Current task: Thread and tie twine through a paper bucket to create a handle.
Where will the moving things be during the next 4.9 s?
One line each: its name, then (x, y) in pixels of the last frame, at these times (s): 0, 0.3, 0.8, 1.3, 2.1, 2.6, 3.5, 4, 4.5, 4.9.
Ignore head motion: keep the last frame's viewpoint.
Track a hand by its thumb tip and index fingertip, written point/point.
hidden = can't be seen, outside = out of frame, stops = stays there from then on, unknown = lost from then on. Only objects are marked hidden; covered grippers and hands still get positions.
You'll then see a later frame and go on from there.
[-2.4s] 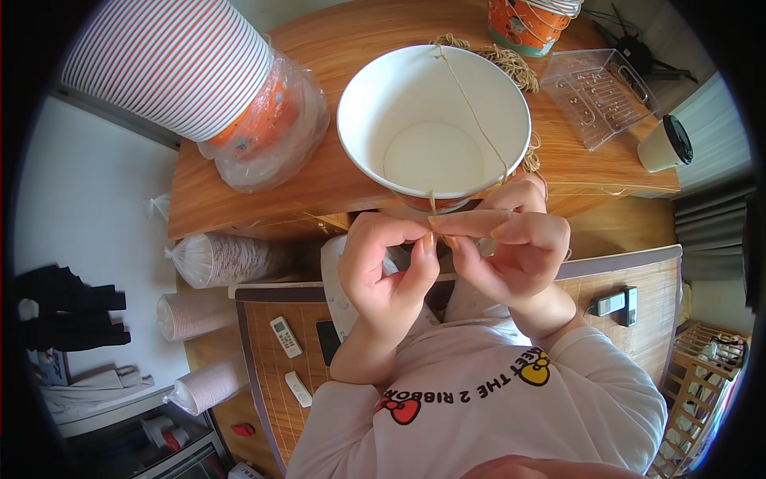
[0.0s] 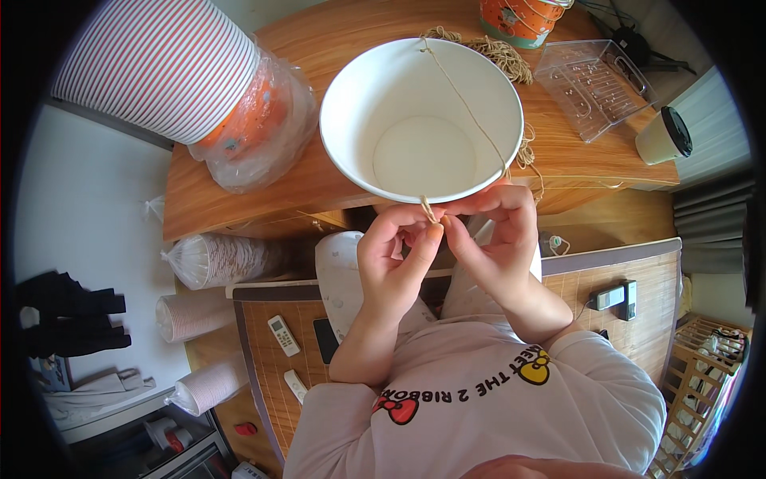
piece of tan twine: (481, 129) (484, 125) (485, 125) (472, 134) (472, 133) (473, 133) (474, 138) stops
left hand: (435, 232)/(429, 217) (436, 216)/(430, 206) (430, 214)/(426, 208) (425, 226)/(424, 221) (441, 237)/(431, 237) (438, 241)/(434, 237) (420, 242)/(434, 220) (426, 247)/(440, 222) (420, 234)/(429, 225) (427, 235)/(432, 229)
right hand: (444, 226)/(473, 204) (446, 215)/(472, 195) (444, 230)/(466, 209) (446, 239)/(467, 227) (435, 224)/(462, 211) (442, 218)/(468, 205) (444, 246)/(477, 246) (447, 244)/(492, 258) (451, 246)/(507, 248) (454, 247)/(507, 249)

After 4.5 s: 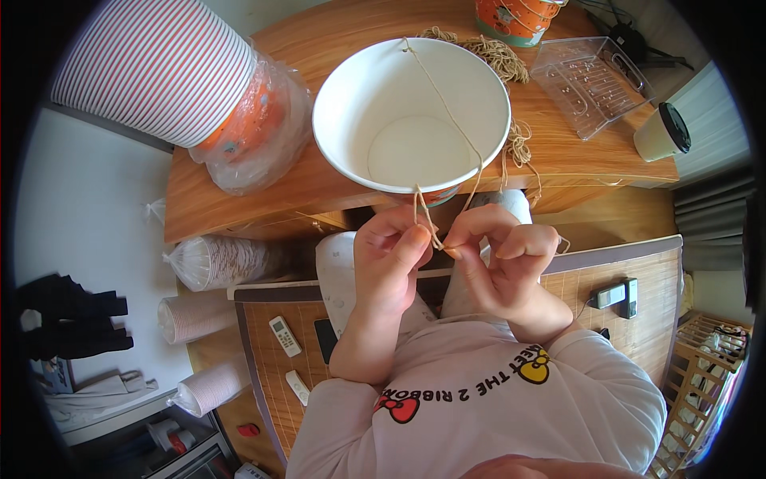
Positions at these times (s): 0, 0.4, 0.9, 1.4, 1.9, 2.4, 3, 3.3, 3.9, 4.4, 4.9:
orange paper bucket with white inside: (412, 119) (412, 119) (412, 119) (412, 119) (412, 119) (439, 133) (530, 117) hidden hidden hidden hidden
piece of tan twine: (468, 140) (467, 143) (468, 146) (461, 157) (488, 163) (537, 156) (578, 30) hidden hidden hidden hidden
left hand: (416, 233)/(425, 224) (423, 234)/(428, 228) (419, 237)/(428, 234) (448, 249)/(440, 226) (411, 225)/(422, 215) (416, 233)/(422, 227) (504, 316)/(516, 277) outside unknown
right hand: (447, 245)/(503, 246) (450, 245)/(503, 247) (449, 241)/(499, 244) (454, 235)/(495, 236) (500, 240)/(518, 254) (533, 189)/(536, 167) (595, 93)/(585, 20) unknown

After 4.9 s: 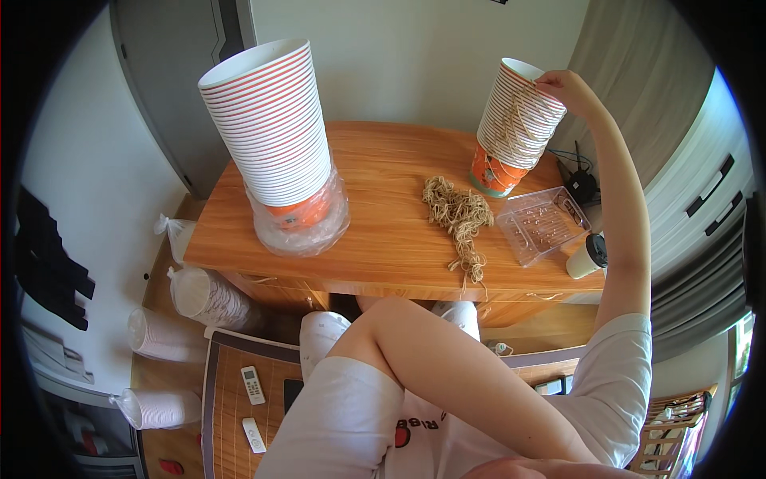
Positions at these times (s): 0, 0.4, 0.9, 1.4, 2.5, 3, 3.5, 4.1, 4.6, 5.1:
orange paper bucket with white inside: (254, 63) (254, 63) (260, 55) (259, 56) (412, 266) (408, 255) (414, 243) (417, 250) stops
piece of tan twine: hidden hidden hidden hidden hidden hidden (488, 189) (471, 268) (446, 351) (394, 397)
left hand: outside (511, 306)/(520, 300) (227, 71)/(230, 71) (233, 79)/(225, 89) (387, 305)/(371, 289) (391, 297)/(391, 288) (428, 292)/(427, 286) (451, 359)/(466, 340) (437, 362)/(441, 340) (379, 376)/(383, 360)
right hand: (540, 87)/(540, 86) (538, 102)/(538, 91) (495, 263)/(493, 257) (487, 269)/(486, 261) (477, 249)/(479, 246) (480, 247)/(483, 244) (499, 172)/(502, 170) (580, 183)/(582, 178) (454, 366)/(456, 363) (406, 404)/(407, 400)

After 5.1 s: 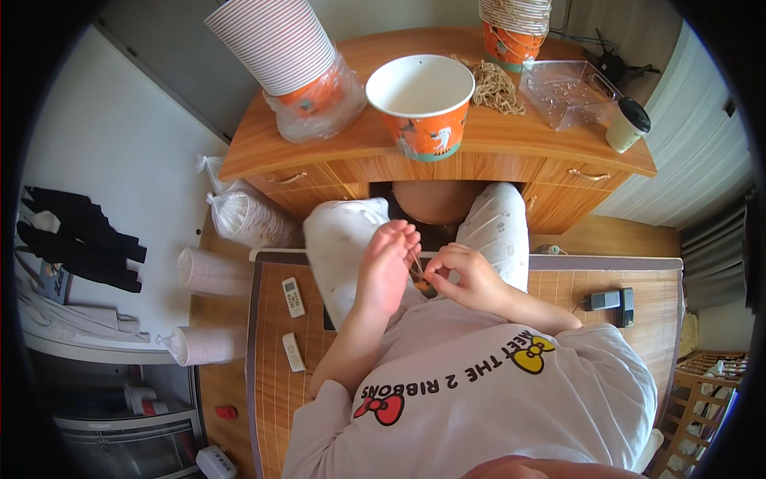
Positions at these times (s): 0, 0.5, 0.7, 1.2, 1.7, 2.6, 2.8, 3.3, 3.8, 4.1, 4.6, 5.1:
piece of tan twine: (416, 267) (411, 304) (423, 317) (456, 277) (424, 249) (434, 152) (436, 152) (446, 155) (436, 153) (432, 152) (424, 150) (427, 158)
left hand: (396, 237)/(401, 221) (333, 249)/(356, 276) (335, 283)/(370, 310) (402, 298)/(418, 306) (417, 248)/(428, 264) (419, 173)/(420, 177) (425, 163)/(425, 168) (427, 156)/(427, 158) (428, 150)/(431, 151) (427, 149)/(430, 150) (404, 153)/(424, 158) (423, 162)/(426, 158)
right hand: (432, 278)/(433, 274) (435, 330)/(435, 326) (432, 320)/(427, 310) (457, 275)/(469, 249) (432, 251)/(435, 223) (448, 168)/(440, 133) (455, 157)/(452, 135) (462, 160)/(462, 145) (443, 145)/(420, 110) (428, 147)/(410, 113) (433, 196)/(425, 187) (432, 197)/(442, 167)

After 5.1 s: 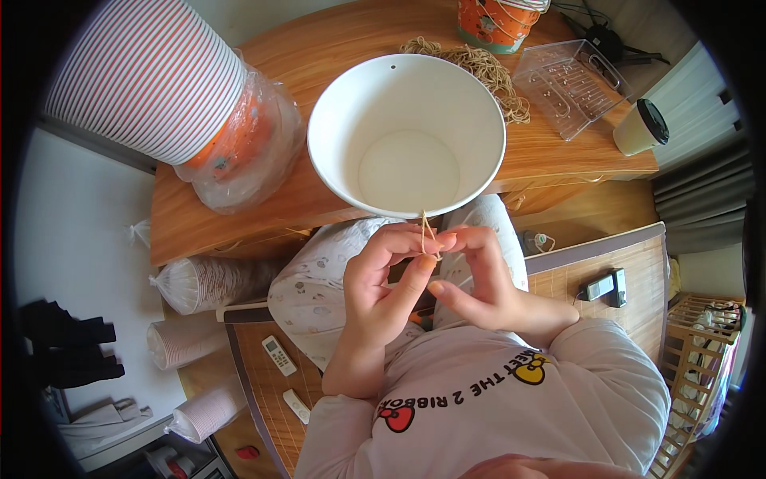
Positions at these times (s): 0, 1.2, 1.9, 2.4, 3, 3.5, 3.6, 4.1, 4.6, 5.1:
piece of tan twine: (427, 237) (432, 237) (420, 237) (415, 230) (408, 235) (401, 251) (403, 252) (402, 236) (409, 249) (410, 247)
left hand: (428, 254)/(431, 247) (428, 261)/(427, 244) (422, 259)/(418, 247) (404, 247)/(396, 246) (399, 250)/(392, 242) (401, 257)/(390, 251) (401, 256)/(391, 251) (397, 255)/(387, 251) (405, 266)/(397, 255) (401, 259)/(396, 251)
right hand: (438, 285)/(451, 248) (441, 270)/(466, 260) (431, 272)/(443, 250) (415, 255)/(423, 246) (421, 278)/(440, 257) (419, 252)/(408, 230) (419, 249)/(415, 232) (415, 256)/(418, 241) (420, 256)/(423, 242) (420, 251)/(453, 248)

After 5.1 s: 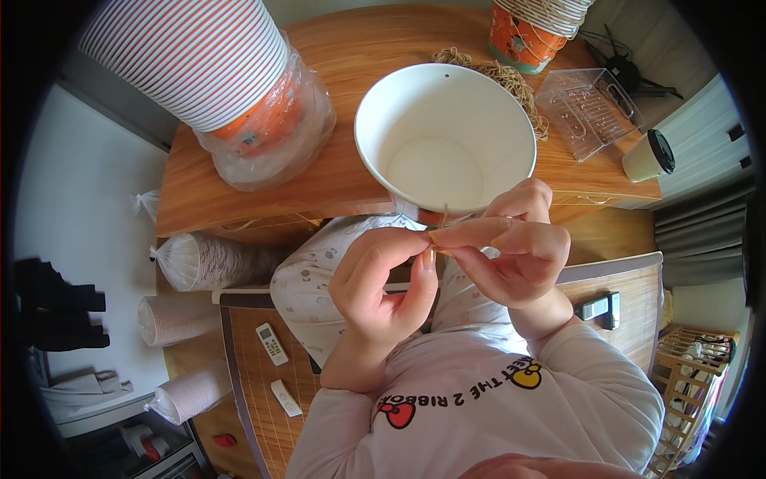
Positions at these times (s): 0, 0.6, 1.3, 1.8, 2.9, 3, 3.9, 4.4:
piece of tan twine: (436, 237) (437, 234) (449, 228) (460, 228) (453, 226) (452, 224) (448, 233) (453, 233)
left hand: (425, 248)/(422, 240) (425, 249)/(423, 244) (435, 242)/(431, 234) (448, 242)/(451, 217) (449, 235)/(449, 223) (451, 234)/(448, 223) (436, 240)/(442, 229) (452, 254)/(455, 245)
right hand: (443, 243)/(478, 240) (438, 252)/(449, 232) (467, 235)/(512, 242) (478, 231)/(524, 233) (464, 235)/(502, 235) (462, 239)/(501, 237) (458, 249)/(492, 242) (455, 262)/(489, 255)

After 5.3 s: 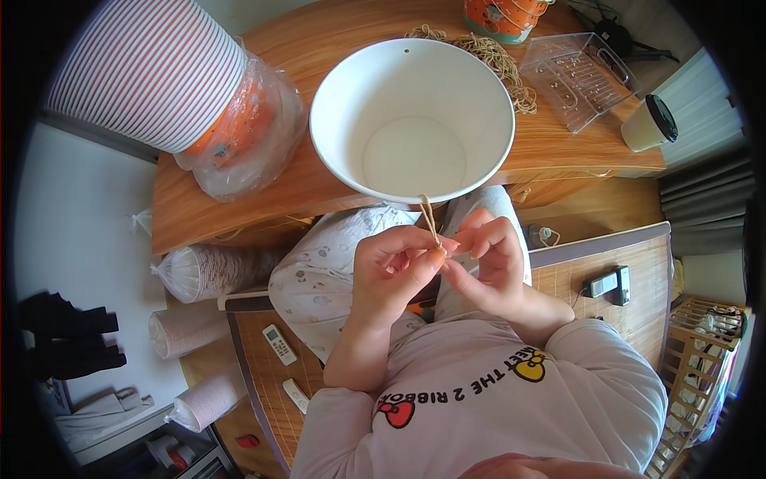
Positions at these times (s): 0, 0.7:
piece of tan twine: (433, 229) (429, 249)
left hand: (433, 252)/(441, 243) (418, 222)/(426, 204)
right hand: (444, 265)/(476, 253) (438, 290)/(466, 290)

